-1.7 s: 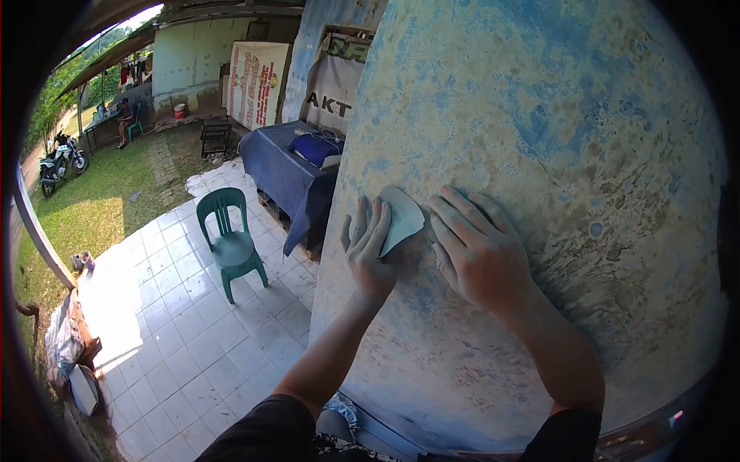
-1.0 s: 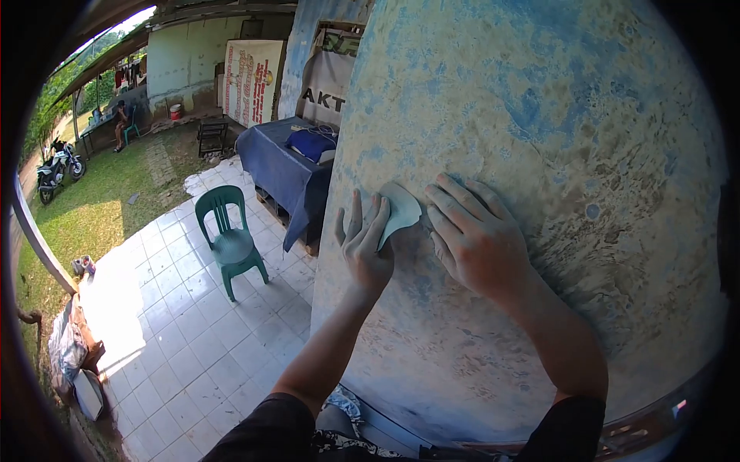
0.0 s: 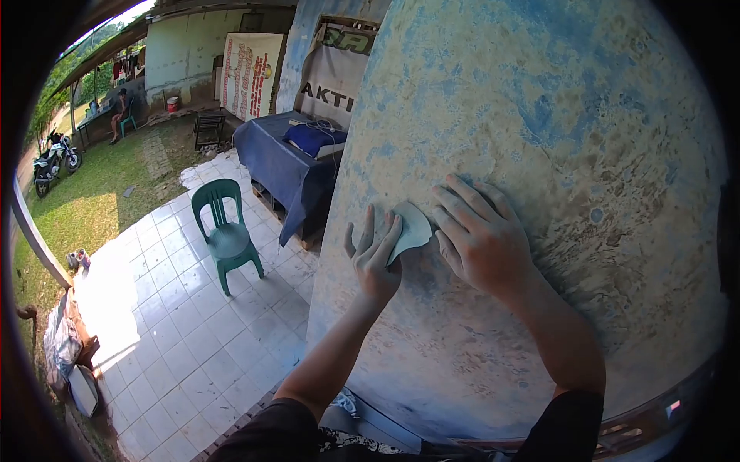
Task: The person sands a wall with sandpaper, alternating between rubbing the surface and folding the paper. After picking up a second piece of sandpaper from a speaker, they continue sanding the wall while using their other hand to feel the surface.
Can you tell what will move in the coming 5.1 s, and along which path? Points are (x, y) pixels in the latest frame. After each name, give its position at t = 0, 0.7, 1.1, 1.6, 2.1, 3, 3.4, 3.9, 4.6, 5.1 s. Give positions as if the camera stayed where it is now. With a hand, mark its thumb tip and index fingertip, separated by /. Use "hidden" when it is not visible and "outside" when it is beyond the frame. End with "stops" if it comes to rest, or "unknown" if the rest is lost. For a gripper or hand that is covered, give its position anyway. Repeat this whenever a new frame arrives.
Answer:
folded blue-gray sandpaper: (408, 230) (408, 227) (408, 233) (381, 238) (404, 251) (393, 205) (372, 212) (347, 186) (355, 181) (370, 222)
left hand: (397, 240)/(398, 217) (399, 238)/(399, 214) (395, 240)/(398, 218) (379, 248)/(384, 249) (396, 276)/(407, 250) (398, 210)/(395, 183) (378, 214)/(375, 189) (365, 198)/(357, 175) (371, 196)/(364, 170) (380, 226)/(374, 202)
right hand: (444, 232)/(443, 211) (445, 234)/(442, 214) (446, 237)/(445, 218) (444, 246)/(437, 216) (433, 248)/(428, 220) (445, 237)/(438, 212) (445, 239)/(441, 215) (447, 240)/(443, 216) (439, 238)/(437, 216) (437, 238)/(436, 218)

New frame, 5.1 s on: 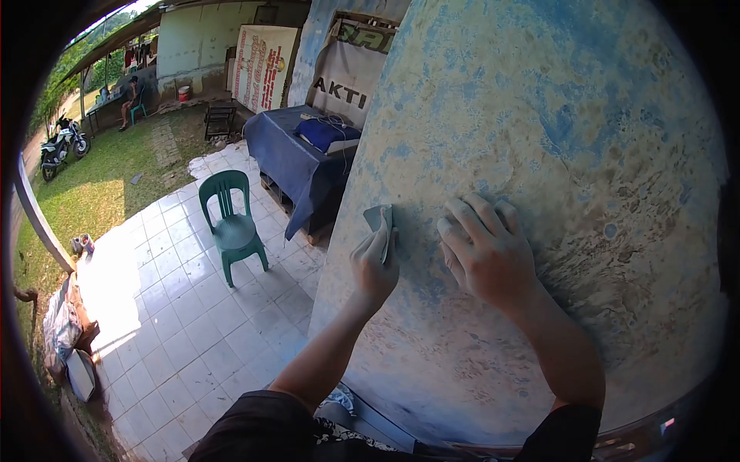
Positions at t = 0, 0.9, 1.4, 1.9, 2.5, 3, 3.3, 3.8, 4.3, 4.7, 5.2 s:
folded blue-gray sandpaper: (380, 223) (375, 182) (368, 186) (382, 232) (367, 170) (376, 215) (372, 183) (378, 219) (376, 217) (380, 227) (378, 227)
left hand: (391, 228)/(386, 203) (393, 196)/(383, 165) (385, 203)/(373, 172) (392, 235)/(385, 210) (384, 188)/(375, 161) (389, 225)/(384, 197) (390, 201)/(380, 173) (389, 227)/(381, 202) (390, 225)/(384, 202) (389, 233)/(388, 211) (388, 237)/(385, 214)

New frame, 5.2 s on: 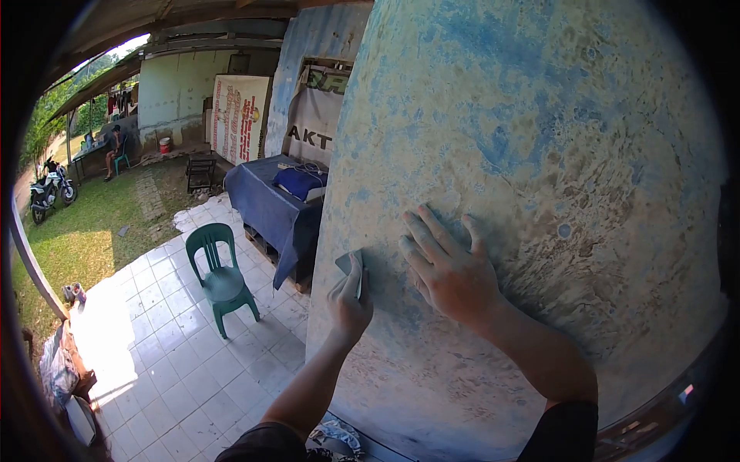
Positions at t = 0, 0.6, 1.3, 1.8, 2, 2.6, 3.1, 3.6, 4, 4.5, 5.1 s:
folded blue-gray sandpaper: (351, 266) (338, 225) (332, 224) (366, 234) (354, 245) (359, 243) (345, 250) (344, 228) (340, 224) (328, 204) (347, 234)
left hand: (362, 273)/(357, 253) (357, 241)/(348, 221) (348, 233)/(341, 218) (380, 246)/(371, 220) (368, 253)/(359, 231) (366, 255)/(358, 232) (356, 254)/(349, 231) (359, 230)/(351, 213) (355, 232)/(346, 206) (345, 215)/(334, 191) (356, 239)/(349, 214)
right hand: (414, 269)/(411, 246) (421, 271)/(418, 251) (419, 269)/(415, 254) (442, 239)/(435, 224) (450, 209)/(438, 198) (423, 221)/(419, 205) (421, 221)/(416, 209) (419, 218)/(414, 203) stops

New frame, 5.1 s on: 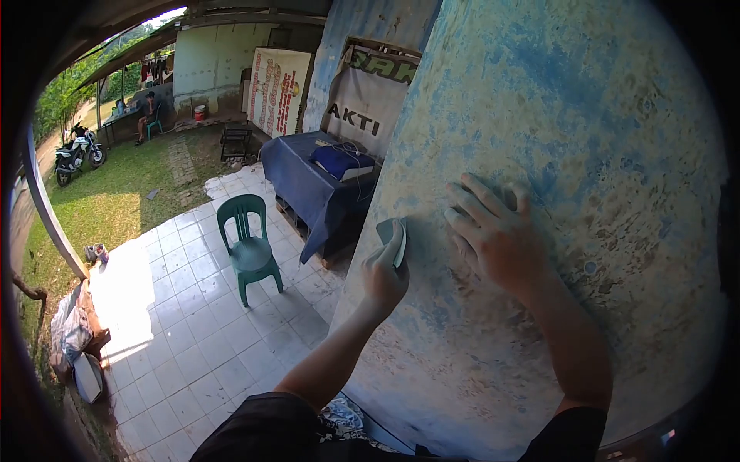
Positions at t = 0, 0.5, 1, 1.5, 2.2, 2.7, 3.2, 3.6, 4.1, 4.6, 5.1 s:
folded blue-gray sandpaper: (392, 236) (391, 234) (391, 217) (381, 194) (392, 234) (386, 206) (394, 186) (400, 187) (399, 211) (402, 239) (398, 219)
left hand: (400, 241)/(397, 217) (402, 242)/(399, 218) (407, 224)/(406, 211) (398, 205)/(390, 182) (399, 240)/(399, 223) (399, 216)/(393, 186) (402, 212)/(404, 171) (406, 210)/(408, 171) (401, 231)/(406, 195) (408, 249)/(410, 218) (408, 228)/(407, 206)
right hand: (461, 234)/(460, 221) (462, 233)/(462, 219) (458, 235)/(460, 223) (443, 211)/(443, 192) (447, 219)/(450, 201) (447, 218)/(448, 202) (457, 217)/(457, 197) stops

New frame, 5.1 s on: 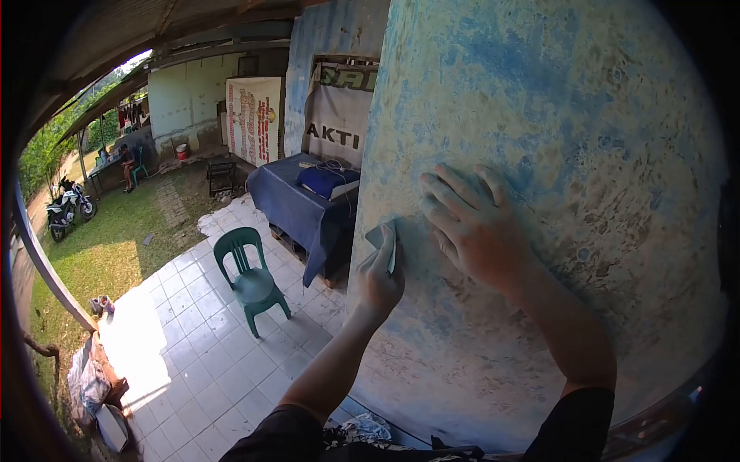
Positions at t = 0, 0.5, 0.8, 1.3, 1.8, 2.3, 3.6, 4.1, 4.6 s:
folded blue-gray sandpaper: (383, 238) (367, 208) (372, 239) (372, 258) (375, 259) (372, 239) (365, 228) (365, 214) (361, 217)
left hand: (394, 245)/(389, 223) (382, 217)/(373, 196) (382, 245)/(376, 225) (379, 263)/(378, 243) (383, 265)/(379, 245) (385, 248)/(380, 225) (372, 239)/(371, 211) (374, 225)/(371, 198) (370, 231)/(368, 203)
right hand: (436, 229)/(432, 209) (453, 225)/(449, 210) (454, 226)/(448, 211) (450, 230)/(445, 216) (439, 231)/(434, 216) (438, 235)/(433, 217) (443, 239)/(437, 227) stops

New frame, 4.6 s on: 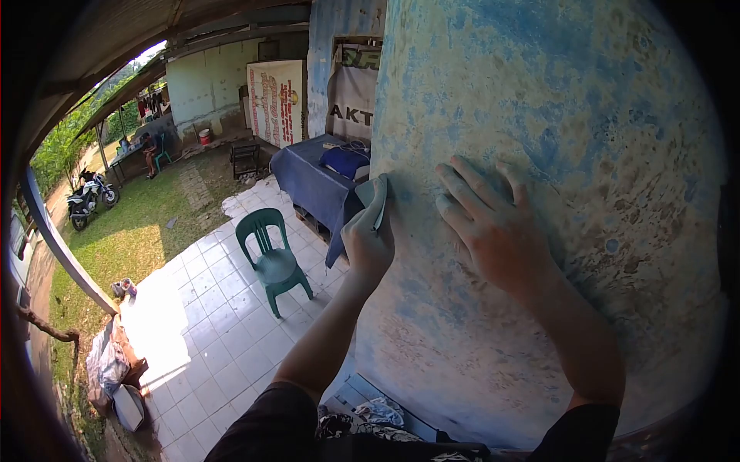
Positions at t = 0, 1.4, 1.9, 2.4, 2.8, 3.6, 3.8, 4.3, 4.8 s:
folded blue-gray sandpaper: (372, 195) (400, 233) (394, 229) (382, 211) (383, 218) (375, 214) (379, 222) (385, 238) (382, 228)
left hand: (382, 210)/(380, 180) (404, 244)/(405, 216) (399, 237)/(399, 210) (395, 222)/(389, 195) (391, 224)/(387, 201) (387, 224)/(379, 202) (390, 231)/(384, 211) (396, 242)/(390, 223) (394, 234)/(388, 214)

